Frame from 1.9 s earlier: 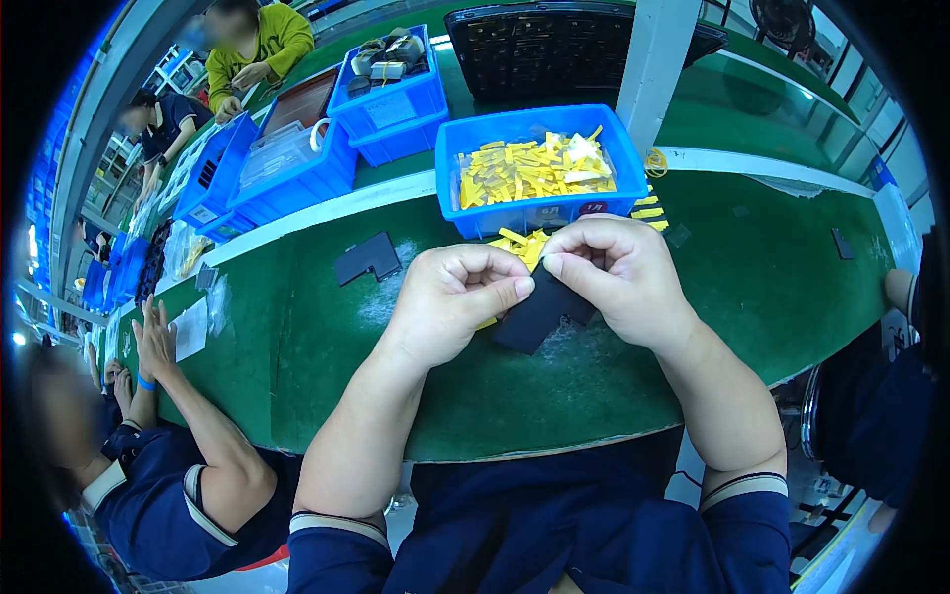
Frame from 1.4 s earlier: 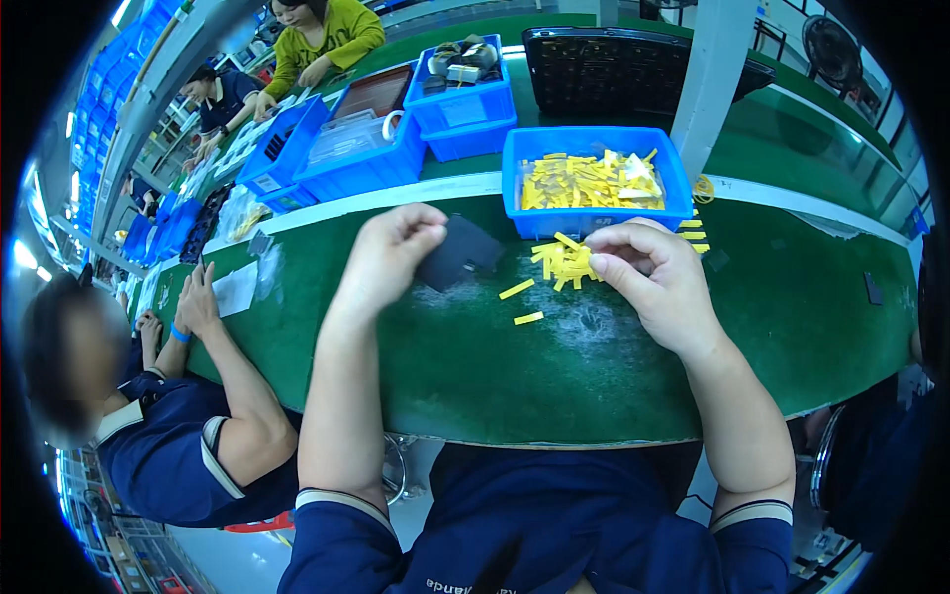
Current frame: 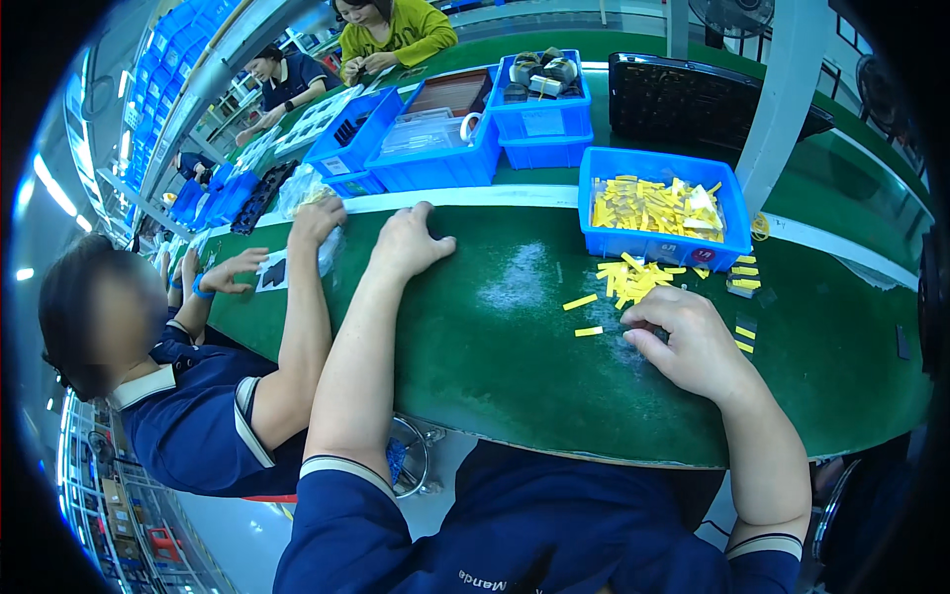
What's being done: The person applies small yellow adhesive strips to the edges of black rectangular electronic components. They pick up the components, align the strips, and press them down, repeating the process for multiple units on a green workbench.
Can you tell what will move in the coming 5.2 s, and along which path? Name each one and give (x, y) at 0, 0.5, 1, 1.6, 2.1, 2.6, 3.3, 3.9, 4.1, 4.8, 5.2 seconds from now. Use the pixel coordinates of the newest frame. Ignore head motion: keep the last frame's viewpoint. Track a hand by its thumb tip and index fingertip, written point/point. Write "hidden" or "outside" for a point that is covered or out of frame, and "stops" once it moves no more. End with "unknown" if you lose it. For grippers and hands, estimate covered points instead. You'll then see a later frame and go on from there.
bunch of yellow backing strips: (634, 279) (634, 279) (634, 279) (634, 279) (634, 279) (634, 279) (634, 279) (634, 279) (634, 279) (644, 286) (664, 300)
left hand: (449, 243)/(427, 211) (397, 229)/(360, 222) (416, 223)/(389, 207) (613, 312)/(616, 296) (575, 280)/(566, 256) (589, 304)/(580, 261) (626, 313)/(614, 262) (608, 310)/(607, 266) (601, 315)/(597, 280) (625, 322)/(616, 308) (665, 327)/(655, 271)
right hand: (635, 338)/(633, 325) (640, 336)/(640, 324) (640, 323)/(639, 313) (733, 334)/(732, 324) (741, 355)/(738, 346) (721, 346)/(721, 342) (706, 310)/(707, 293) (710, 298)/(706, 278) (709, 297)/(710, 291) (681, 302)/(682, 300) (676, 303)/(669, 286)

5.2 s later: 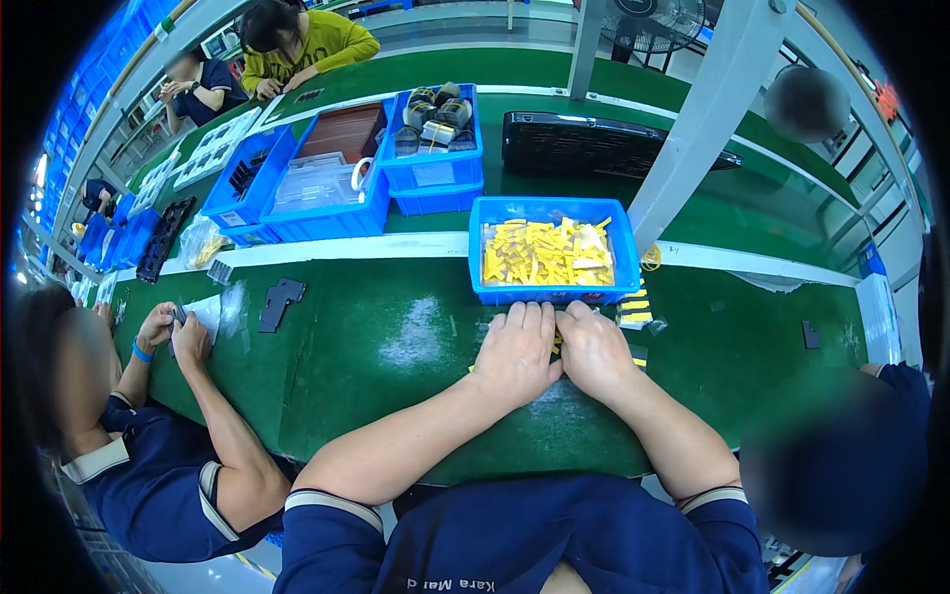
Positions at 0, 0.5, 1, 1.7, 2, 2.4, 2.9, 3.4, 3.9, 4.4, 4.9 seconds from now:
bunch of yellow backing strips: (557, 340) (573, 322) hidden hidden hidden hidden hidden hidden hidden hidden hidden
left hand: (559, 359)/(547, 310) (557, 340)/(551, 335) (570, 255)/(565, 242) (508, 294)/(507, 286) (497, 362)/(485, 345) (501, 370)/(494, 369) (516, 264)/(517, 255) (516, 336)/(497, 328) (517, 269)/(517, 260) (516, 337)/(497, 332) (520, 315)/(513, 312)
right hand: (569, 336)/(561, 320) (592, 335)/(586, 318) (601, 346)/(594, 330) (568, 360)/(562, 326) (551, 358)/(549, 336) (553, 361)/(552, 357) (571, 313)/(567, 299) (557, 330)/(561, 330) (590, 328)/(589, 325) (556, 318)/(549, 305) (544, 332)/(546, 324)

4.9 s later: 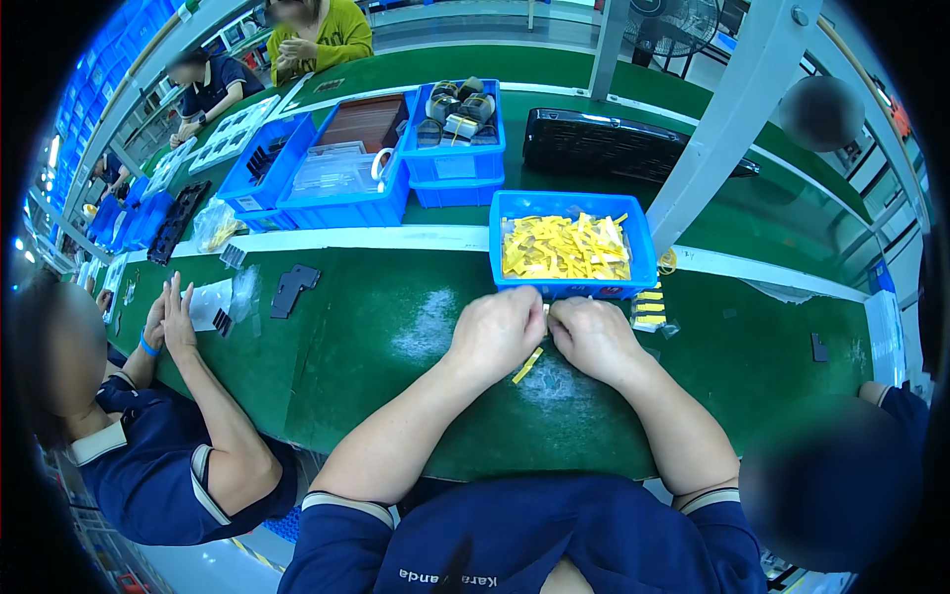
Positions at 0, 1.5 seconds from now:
left hand: (534, 312)/(527, 309) (517, 345)/(513, 332)
right hand: (557, 330)/(559, 322) (661, 339)/(660, 330)

